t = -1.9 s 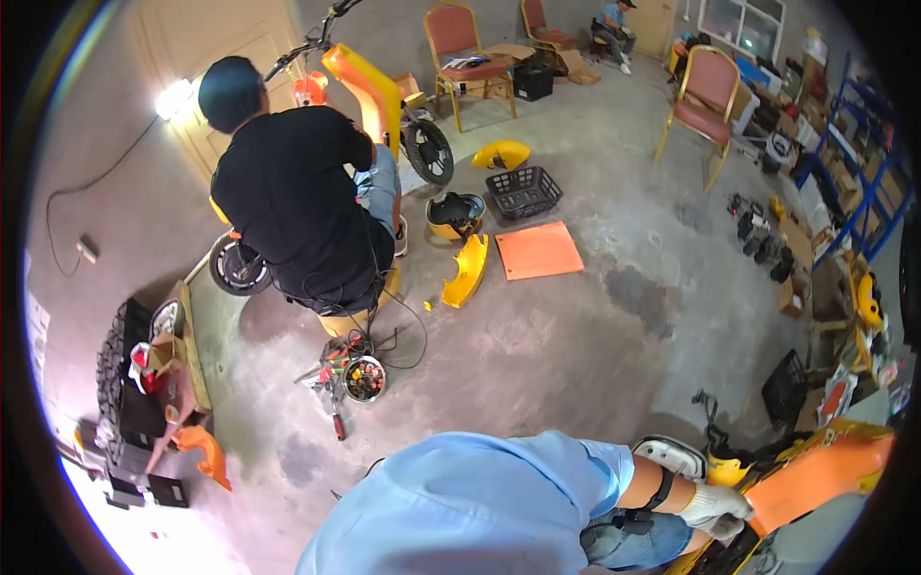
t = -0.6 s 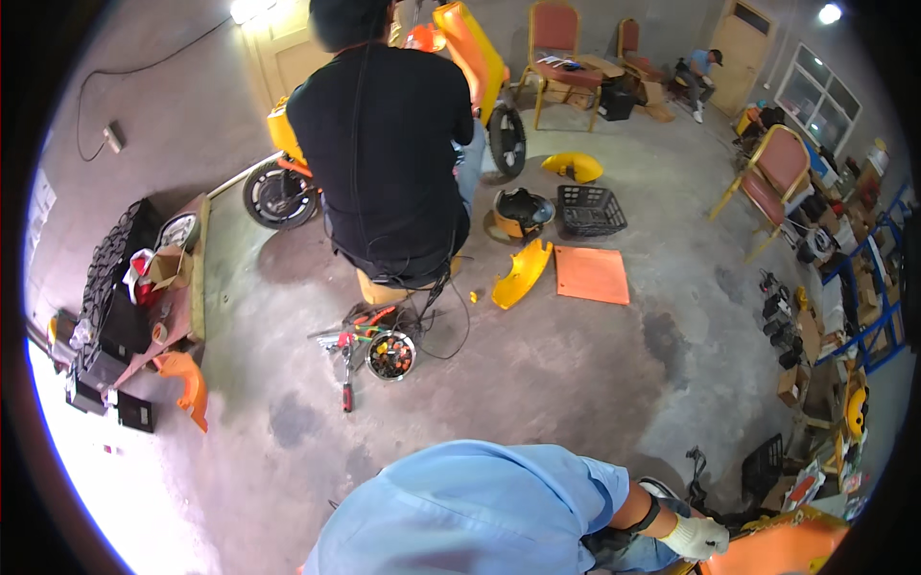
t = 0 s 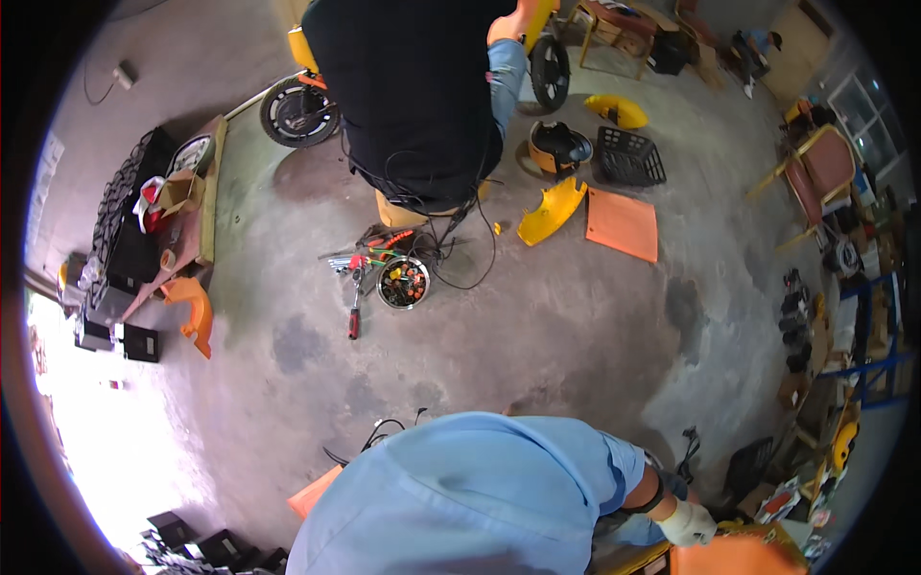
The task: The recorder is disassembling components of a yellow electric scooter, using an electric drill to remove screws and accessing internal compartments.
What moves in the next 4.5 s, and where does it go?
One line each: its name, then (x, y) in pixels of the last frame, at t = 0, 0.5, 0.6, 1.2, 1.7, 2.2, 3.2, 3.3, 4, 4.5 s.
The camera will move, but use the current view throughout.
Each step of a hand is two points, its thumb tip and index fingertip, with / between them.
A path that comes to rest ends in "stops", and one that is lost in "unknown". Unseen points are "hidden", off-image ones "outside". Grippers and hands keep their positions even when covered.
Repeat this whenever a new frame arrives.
yellow and orange electric scooter: (676, 563) (676, 563) (676, 563) (676, 563) (676, 563) outside outside outside outside outside
left hand: (693, 539)/(695, 539) outside outside outside outside unknown

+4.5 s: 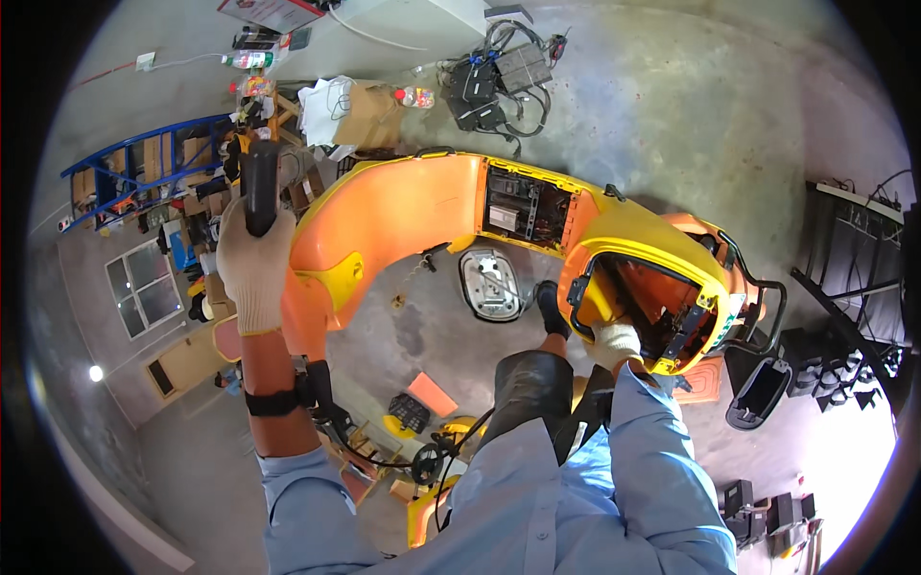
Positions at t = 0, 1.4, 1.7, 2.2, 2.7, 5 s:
yellow and orange electric scooter: (528, 208) (510, 214) (508, 266) (355, 222) stops
left hand: (285, 211)/(268, 202) (288, 225)/(256, 205) (354, 247)/(323, 213) (291, 393)/(274, 381) (395, 396)/(369, 373) (285, 386)/(287, 384)
right hand: (591, 342)/(601, 331) (593, 347)/(606, 310) (751, 352)/(753, 345) (744, 348)/(745, 347) (646, 270)/(647, 255) (290, 260)/(291, 253)

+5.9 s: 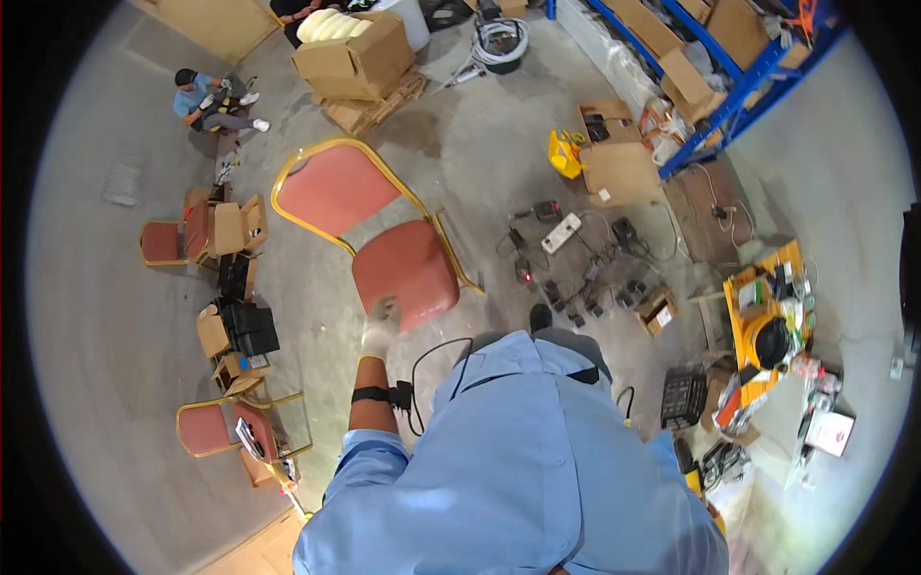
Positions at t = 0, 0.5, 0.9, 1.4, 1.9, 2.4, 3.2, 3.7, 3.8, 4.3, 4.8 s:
left hand: (397, 309)/(392, 301) (399, 278)/(399, 287) (423, 92)/(422, 87) (411, 41)/(412, 43) outside outside outside outside stops
right hand: (636, 422)/(635, 419) (652, 208)/(655, 194) (597, 278)/(600, 279) (622, 161)/(624, 165) outside outside unknown

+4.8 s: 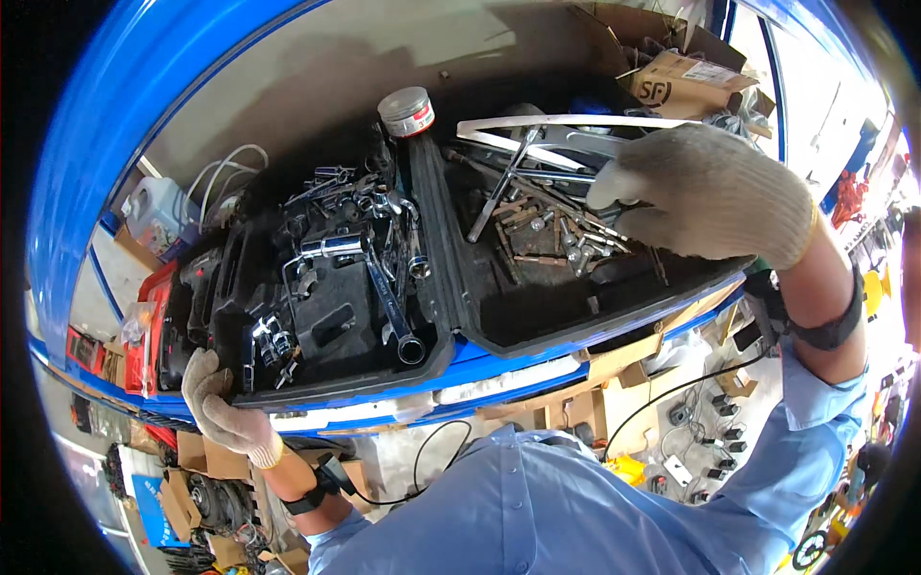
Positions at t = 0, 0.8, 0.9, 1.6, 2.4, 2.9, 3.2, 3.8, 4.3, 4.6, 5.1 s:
left hand: (204, 397)/(216, 361) (205, 405)/(210, 364) (206, 407)/(215, 368) (211, 405)/(224, 377) (214, 406)/(225, 375) stops
right hand: (636, 208)/(625, 196) (633, 234)/(641, 217) (621, 232)/(629, 213) (570, 237)/(587, 214) (616, 195)/(587, 190) (626, 219)/(604, 221) (627, 214)/(584, 196) (589, 207)/(568, 196) (588, 198)/(568, 193) (585, 206)/(569, 206) (586, 196)/(576, 192)

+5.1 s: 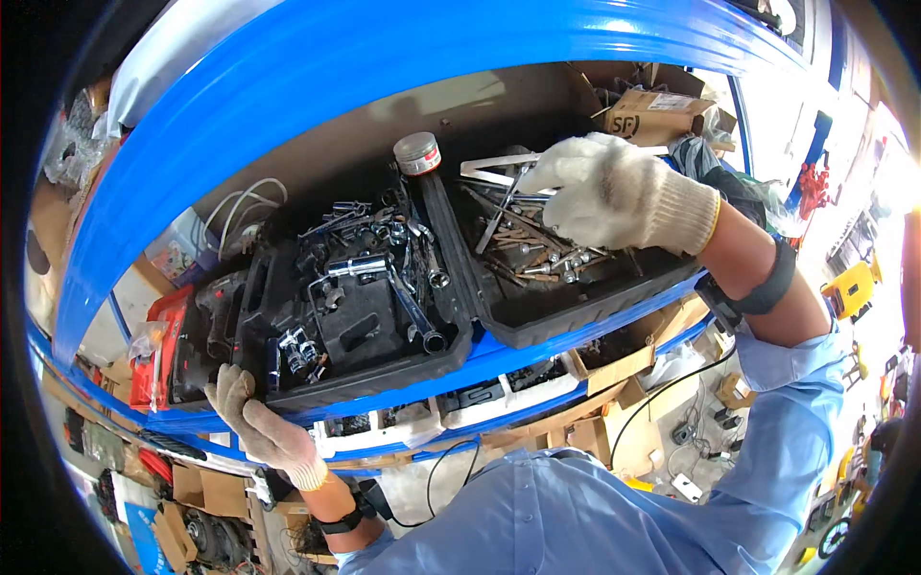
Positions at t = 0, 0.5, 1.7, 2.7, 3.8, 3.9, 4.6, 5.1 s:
small thin metal bits: hidden hidden hidden (484, 249) (349, 312) (354, 313) (348, 317) (348, 320)
left hand: (245, 408)/(246, 378) (243, 402)/(249, 376) (239, 401)/(249, 375) (498, 298)/(475, 253) (339, 328)/(336, 317) (345, 332)/(343, 322) (340, 334)/(341, 323) (339, 340)/(337, 333)
right hand: (568, 216)/(560, 214) (580, 224)/(562, 215) (598, 203)/(578, 177) (522, 272)/(523, 257) (609, 235)/(603, 224) (614, 230)/(609, 220) (644, 214)/(638, 204) (614, 242)/(618, 238)

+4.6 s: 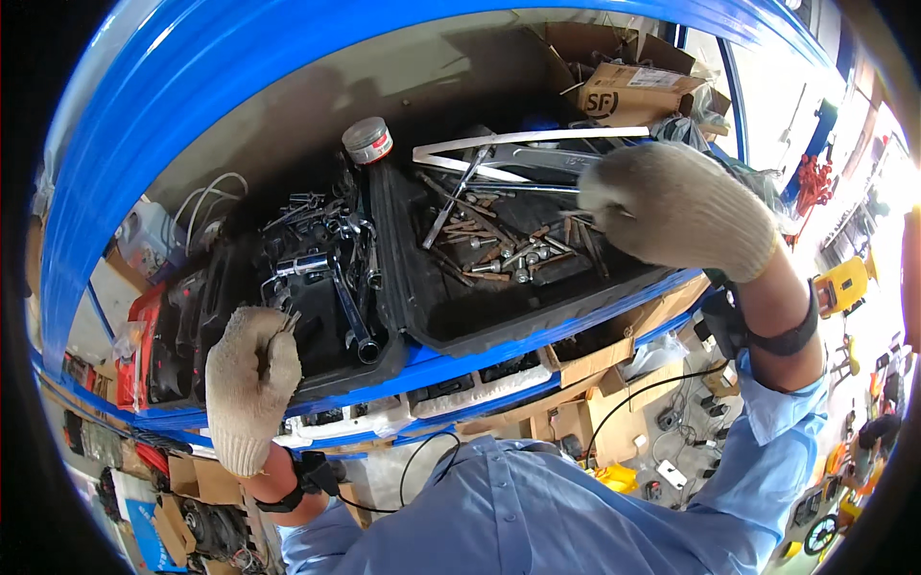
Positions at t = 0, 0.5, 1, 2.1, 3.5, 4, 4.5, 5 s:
small thin metal bits: (291, 322) (291, 325) (292, 321) (297, 324) (298, 320) (307, 314) (307, 319) (315, 317)
chrome socket extension bar: (455, 198) (455, 198) (455, 198) (455, 198) (455, 198) (455, 198) (512, 250) (521, 265)
left hand: (284, 339)/(284, 328) (283, 346)/(282, 338) (286, 343)/(286, 330) (291, 346)/(289, 330) (292, 343)/(290, 326) (298, 337)/(296, 323) (300, 338)/(298, 325) (304, 342)/(302, 328)
right hand: (610, 207)/(604, 195) (578, 235)/(584, 230) (568, 241)/(583, 233) (514, 134)/(501, 123) (553, 236)/(554, 216) (540, 169)/(525, 160) (545, 207)/(510, 226) (478, 227)/(495, 218)

